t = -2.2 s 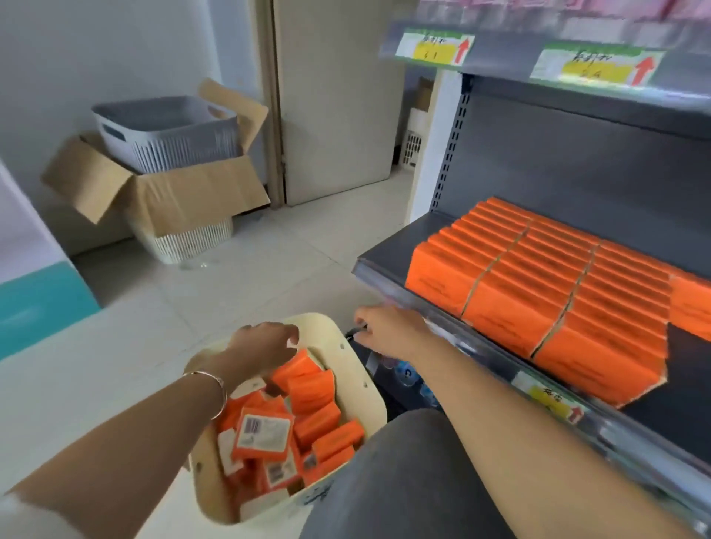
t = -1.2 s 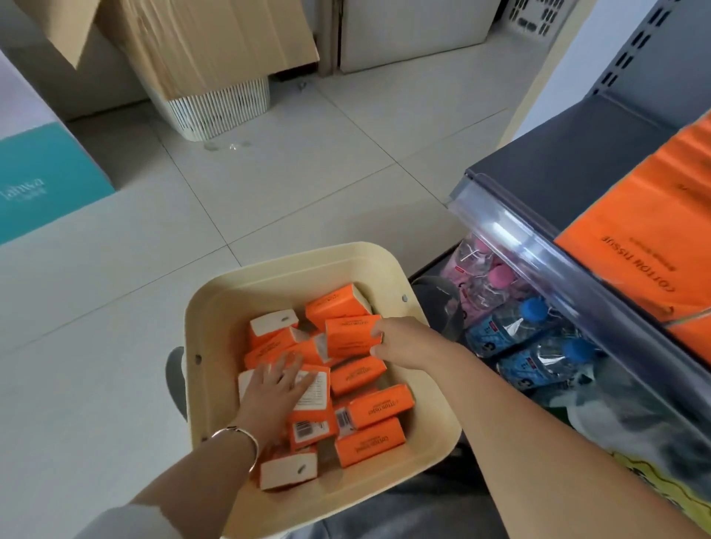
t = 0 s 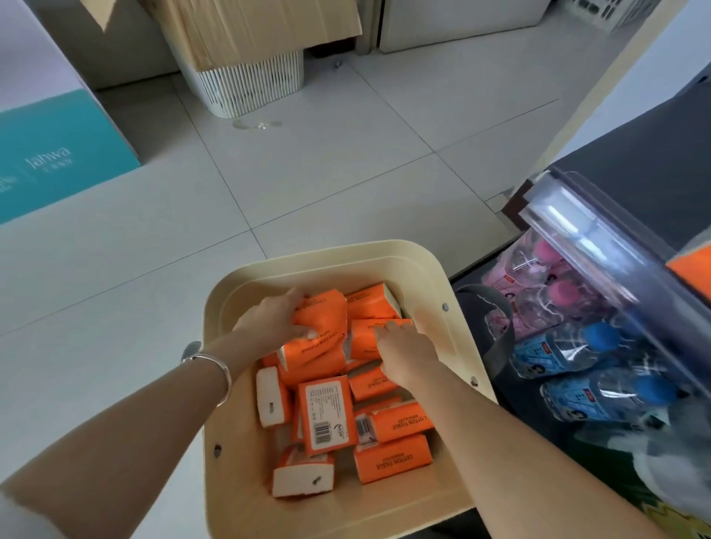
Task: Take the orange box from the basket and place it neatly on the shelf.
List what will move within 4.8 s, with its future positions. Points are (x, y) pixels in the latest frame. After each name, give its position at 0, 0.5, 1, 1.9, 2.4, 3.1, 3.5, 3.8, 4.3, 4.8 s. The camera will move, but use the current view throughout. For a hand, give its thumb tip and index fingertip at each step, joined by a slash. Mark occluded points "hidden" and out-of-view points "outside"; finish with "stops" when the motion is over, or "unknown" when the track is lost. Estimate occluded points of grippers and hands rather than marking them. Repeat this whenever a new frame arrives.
orange tissue pack: (315, 327) (330, 318) (349, 275) hidden hidden hidden hidden hidden hidden outside
orange tissue pack: (375, 338) (372, 351) (397, 331) hidden hidden outside outside hidden hidden hidden
left hand: (316, 334)/(307, 296) (319, 319)/(322, 293) (346, 289)/(327, 256) unknown
right hand: (388, 356)/(379, 329) (380, 351)/(376, 336) (423, 328)/(418, 303) unknown

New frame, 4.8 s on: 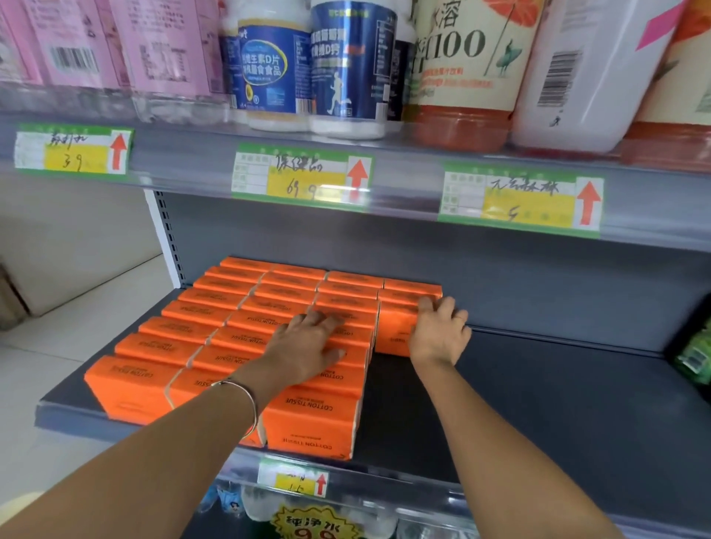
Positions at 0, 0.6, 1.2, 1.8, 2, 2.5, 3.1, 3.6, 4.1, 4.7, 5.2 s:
orange tissue pack: outside outside outside outside outside outside outside outside outside (350, 313) (399, 346)
orange tissue pack: outside outside outside outside outside outside outside outside outside (172, 359) (315, 320)
left hand: (345, 348)/(343, 312) (305, 347)/(313, 327) outside outside outside outside outside outside outside (181, 364)/(179, 308) (304, 324)/(309, 281)
right hand: (427, 328)/(427, 301) (373, 337)/(369, 309) (26, 477)/(32, 445) outside outside outside outside outside outside (369, 323)/(376, 280) (417, 346)/(401, 309)

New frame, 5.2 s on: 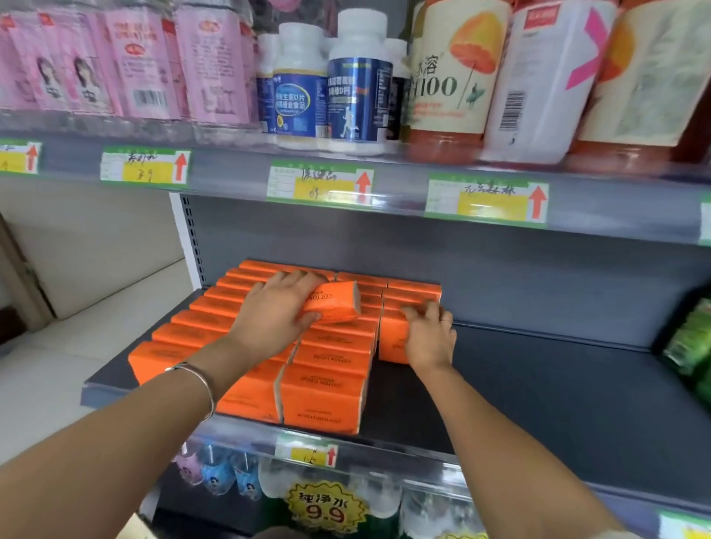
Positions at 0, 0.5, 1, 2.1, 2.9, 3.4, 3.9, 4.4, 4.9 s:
orange tissue pack: (330, 302) (350, 304) (375, 307) (403, 354) (393, 379) stops
left hand: (320, 310)/(324, 274) (341, 312)/(345, 280) (351, 310)/(360, 279) (353, 373)/(351, 341) outside outside outside outside outside
right hand: (419, 336)/(405, 303) (414, 336)/(426, 305) (370, 318)/(376, 268) (413, 351)/(404, 320) (109, 438)/(110, 412) outside/(28, 536) outside outside outside

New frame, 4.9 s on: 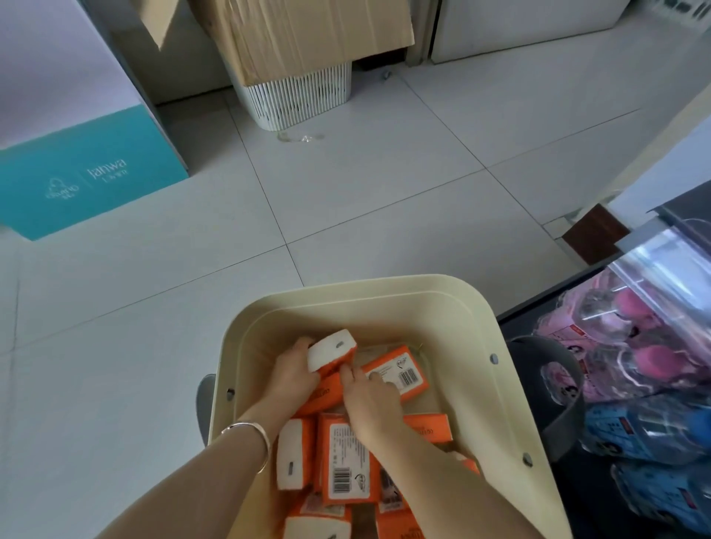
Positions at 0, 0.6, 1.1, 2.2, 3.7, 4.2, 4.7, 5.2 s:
orange tissue pack: (331, 352) (368, 323) (545, 411) hidden hidden hidden hidden hidden
orange tissue pack: (325, 392) (377, 382) outside hidden hidden hidden hidden hidden
left hand: (315, 373)/(313, 343) (357, 345)/(347, 301) (478, 317)/(455, 223) unknown
right hand: (353, 400)/(345, 367) (412, 374)/(407, 361) (652, 429)/(639, 309) unknown

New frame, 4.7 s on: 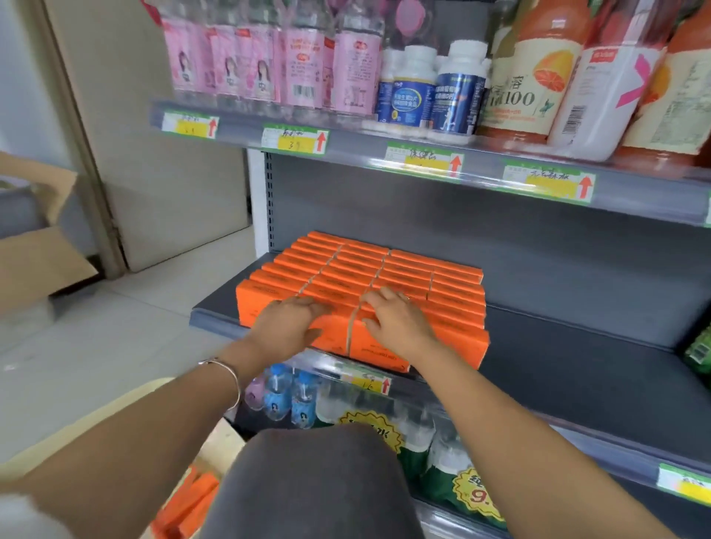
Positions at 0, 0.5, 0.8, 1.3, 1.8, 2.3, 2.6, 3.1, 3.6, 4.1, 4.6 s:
orange tissue pack: (181, 510) (181, 510) (181, 510) (185, 499) (177, 498) (81, 485) (106, 482) (84, 431) (69, 327) (234, 265) (389, 296)
orange tissue pack: (182, 503) (182, 503) (182, 503) (182, 503) (182, 503) (170, 515) (176, 526) (149, 468) (153, 345) (295, 292) (444, 352)
left hand: (320, 327)/(334, 304) (50, 440)/(54, 419) (57, 534)/(72, 508) (175, 515)/(183, 502) (179, 518)/(180, 509) (90, 507)/(81, 502) (109, 502)/(105, 493) (78, 450)/(82, 430) (66, 346)/(65, 317) (231, 285)/(219, 250) (376, 307)/(377, 273)
right hand: (364, 317)/(358, 294) (177, 398)/(176, 380) (143, 456)/(143, 445) (167, 442)/(164, 438) (182, 446)/(175, 451) (169, 502)/(159, 489) (173, 509)/(168, 505) (148, 447)/(141, 447) (161, 344)/(153, 317) (305, 298)/(295, 253) (461, 350)/(448, 320)

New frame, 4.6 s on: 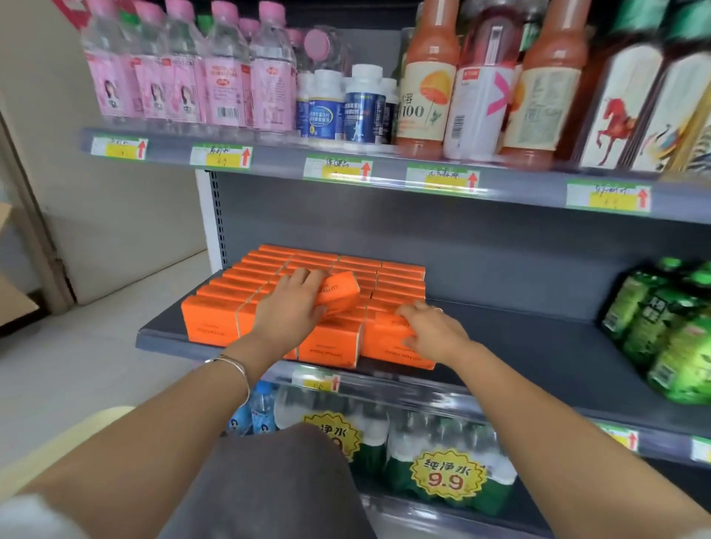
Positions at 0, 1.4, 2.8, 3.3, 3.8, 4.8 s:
orange tissue pack: (333, 292) (407, 271) (444, 284) (458, 281) (458, 281) hidden
left hand: (324, 304)/(324, 273) (363, 291)/(364, 258) (409, 286)/(407, 272) (348, 257)/(347, 240) (148, 332)/(149, 316) outside
right hand: (408, 339)/(397, 313) (417, 282)/(426, 261) (452, 293)/(461, 279) (407, 275)/(401, 250) (248, 321)/(243, 303) (145, 484)/(136, 492)

